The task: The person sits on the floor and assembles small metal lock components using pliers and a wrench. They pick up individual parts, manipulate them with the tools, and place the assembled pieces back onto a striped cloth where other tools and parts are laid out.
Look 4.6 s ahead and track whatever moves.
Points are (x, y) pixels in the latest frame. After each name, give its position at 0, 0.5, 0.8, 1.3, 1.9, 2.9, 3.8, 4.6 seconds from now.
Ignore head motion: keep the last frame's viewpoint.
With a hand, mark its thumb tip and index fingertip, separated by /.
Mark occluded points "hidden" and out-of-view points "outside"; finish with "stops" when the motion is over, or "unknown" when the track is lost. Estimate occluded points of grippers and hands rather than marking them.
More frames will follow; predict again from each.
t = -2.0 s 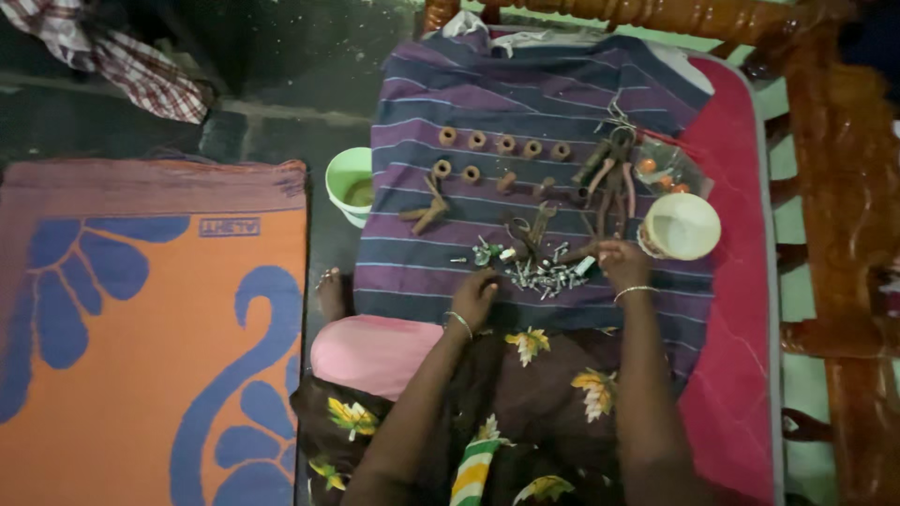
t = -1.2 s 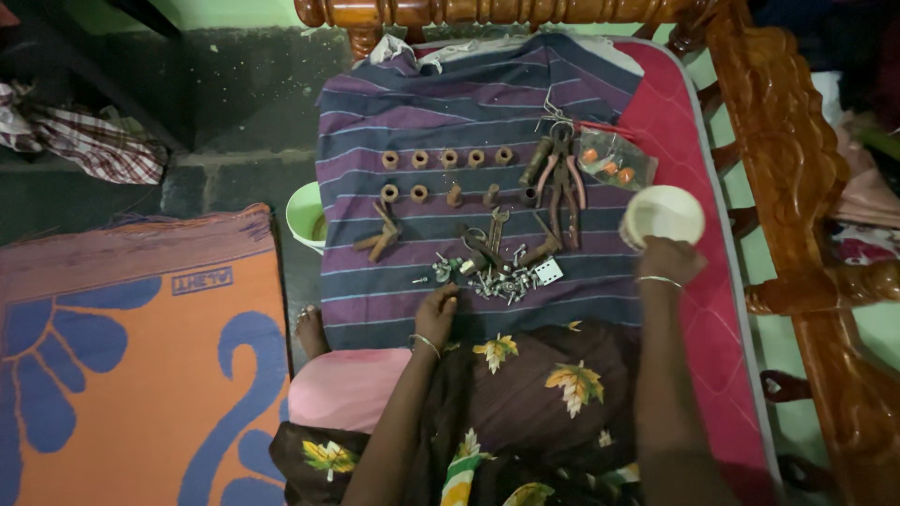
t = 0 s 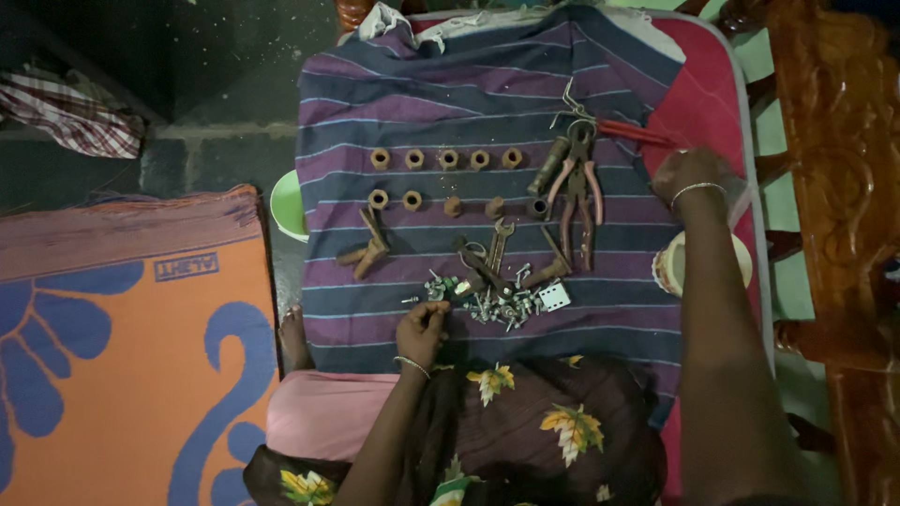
red cord with metal hooks: (619, 128) (616, 134) (604, 190) (440, 314) (444, 338) (456, 348) (433, 322) (630, 194)
left hand: (440, 311)/(445, 306) (438, 313)/(442, 310) (439, 307)/(443, 303) (418, 302)/(432, 298) (438, 313)/(428, 314) (450, 321)/(444, 308) (403, 300)/(401, 294) (449, 315)/(450, 305)
right hand: (669, 177)/(675, 156) (624, 145)/(633, 139) (624, 195)/(613, 211) (465, 295)/(459, 306) (453, 307)/(452, 316) (448, 302)/(453, 306) (443, 327)/(440, 318) (614, 207)/(636, 193)

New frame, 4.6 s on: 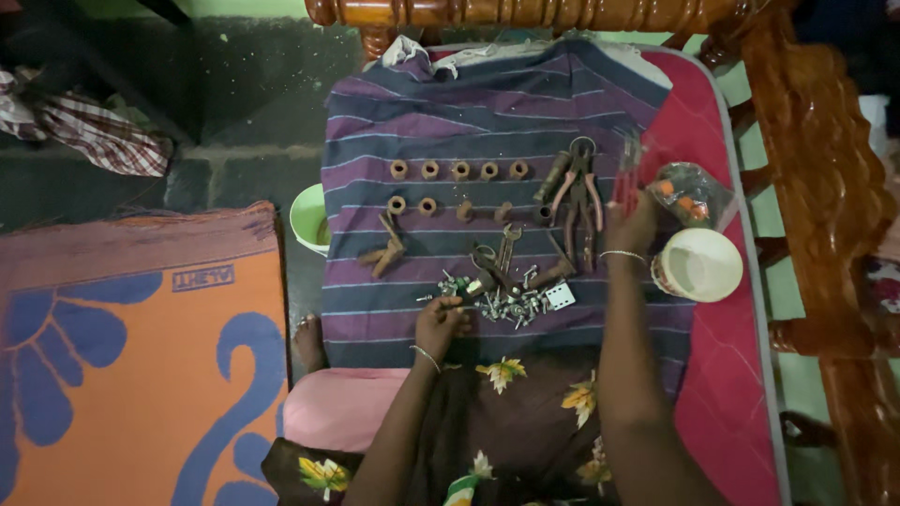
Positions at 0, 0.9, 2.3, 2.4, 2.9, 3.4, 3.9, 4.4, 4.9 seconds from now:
small pink-handled pliers: (578, 179) (577, 183) (602, 191) (602, 190) (598, 189) (589, 201) (589, 197) (601, 194) (631, 177)
large rusty pliers: (579, 222) (579, 222) (579, 222) (579, 222) (579, 222) (579, 222) (577, 205) (590, 192) (614, 209)
right hand: (612, 205)/(631, 192) (576, 206)/(594, 193) (632, 204)/(638, 208) (631, 205)/(635, 206) (582, 201)/(618, 183) (576, 220)/(592, 207) (567, 222)/(599, 200) (595, 207)/(614, 194) (627, 192)/(630, 194)

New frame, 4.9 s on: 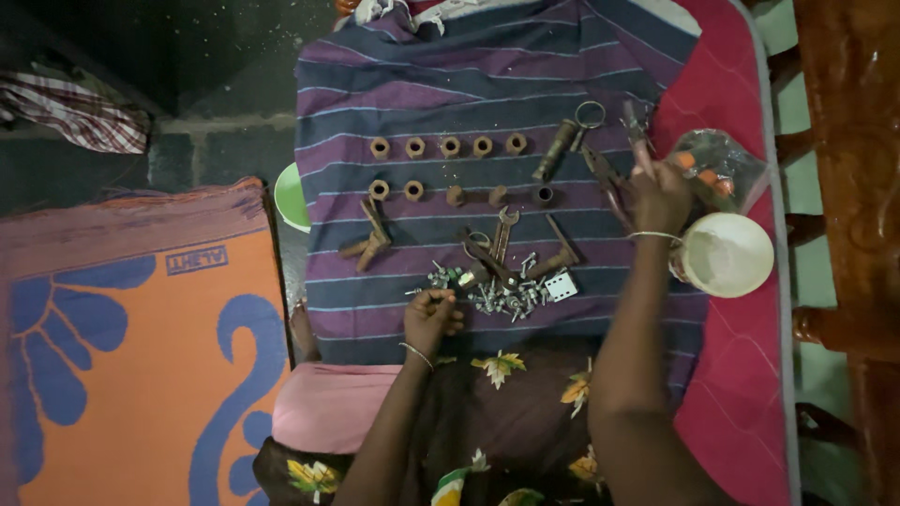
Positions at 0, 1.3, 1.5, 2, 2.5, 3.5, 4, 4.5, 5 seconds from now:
small pink-handled pliers: (641, 152) (427, 366) (402, 408) (417, 379) (380, 386) (368, 347) (373, 333) (378, 321) (502, 273)
left hand: (450, 298)/(450, 294) (409, 317)/(410, 318) (359, 313)/(378, 306) (399, 317)/(412, 295) (379, 325)/(401, 295) (357, 317)/(376, 285) (376, 324)/(387, 283) (374, 300)/(374, 268) (398, 326)/(459, 291)
right hand: (637, 169)/(640, 171) (431, 368)/(430, 322) (418, 405)/(412, 377) (420, 392)/(417, 354) (368, 451)/(392, 373) (350, 381)/(371, 318) (375, 334)/(384, 283) (373, 366)/(386, 314) (506, 261)/(502, 244)

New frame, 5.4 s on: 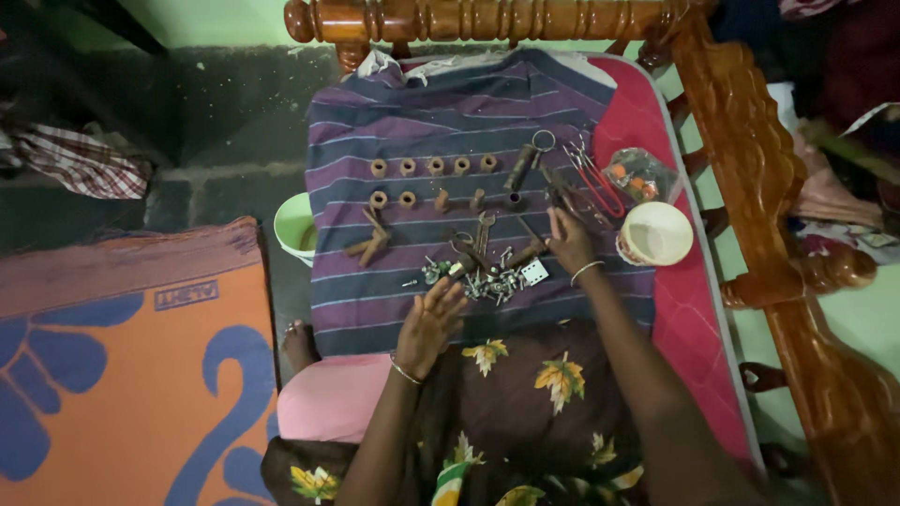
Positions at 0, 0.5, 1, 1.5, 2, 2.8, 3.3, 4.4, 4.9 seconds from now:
large rusty pliers: (570, 194) (570, 194) (573, 196) (578, 211) (454, 299) (437, 299) (452, 283) (452, 287) (450, 293)
left hand: (416, 295)/(447, 280) (424, 289)/(448, 275) (429, 290)/(452, 278) (432, 291)/(452, 279) (428, 297)/(448, 284) (439, 299)/(445, 299) (436, 313)/(439, 308) (442, 315)/(443, 293) (445, 318)/(443, 296)
right hand: (546, 239)/(554, 207) (550, 236)/(552, 211) (573, 223)/(596, 194) (569, 225)/(571, 196) (486, 311)/(462, 316) (477, 316)/(463, 318) (497, 299)/(485, 308) (472, 324)/(458, 311) (448, 292)/(453, 262)

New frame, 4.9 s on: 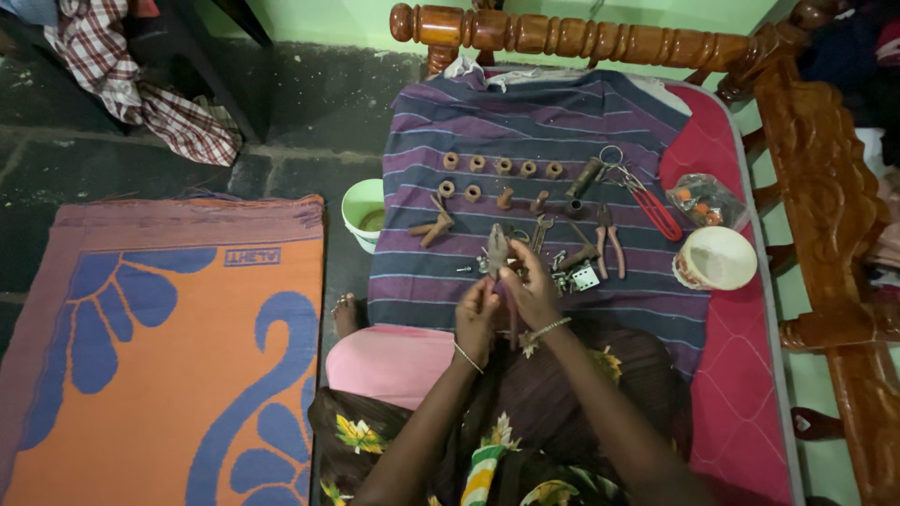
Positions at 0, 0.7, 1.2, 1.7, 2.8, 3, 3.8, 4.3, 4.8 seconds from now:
red cord with metal hooks: (650, 207) (650, 207) (650, 207) (650, 207) (650, 207) (650, 207) (640, 206) (577, 235) (460, 307)
large rusty pliers: (503, 275) (505, 278) (494, 276) (475, 276) (621, 226) stops
left hand: (496, 298)/(496, 278) (497, 296)/(499, 279) (484, 293)/(496, 278) (466, 286)/(481, 266) (515, 302)/(522, 288) (516, 301)/(522, 290) (520, 305)/(524, 295) (515, 297)/(517, 285) (476, 301)/(463, 289)
right hand: (505, 270)/(511, 245) (503, 254)/(496, 244) (503, 280)/(485, 267) (476, 324)/(480, 290) (605, 253)/(619, 236) (613, 254)/(635, 238) (645, 229)/(664, 217) (589, 251)/(584, 255) (564, 259)/(562, 256)

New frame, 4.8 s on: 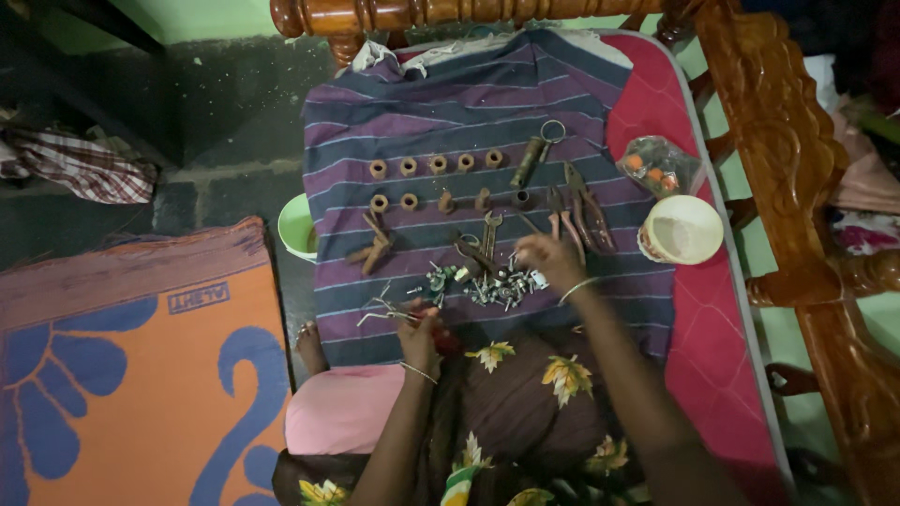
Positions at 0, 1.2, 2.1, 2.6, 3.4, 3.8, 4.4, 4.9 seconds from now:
red cord with metal hooks: (419, 320) (422, 312) (421, 308) (422, 306) (423, 310) (426, 297) stops
small pink-handled pliers: (562, 224) (562, 224) (562, 224) (562, 224) (564, 220) (565, 219) (597, 170) (598, 177)
large rusty pliers: (585, 205) (585, 205) (585, 205) (585, 191) (597, 165) stops
right hand: (522, 256)/(520, 251) (674, 137)/(683, 132) (589, 136)/(595, 110) (577, 206)/(592, 193) (554, 238)/(562, 230) (555, 225)/(570, 222) (592, 169)/(605, 172) (564, 195)/(582, 177)

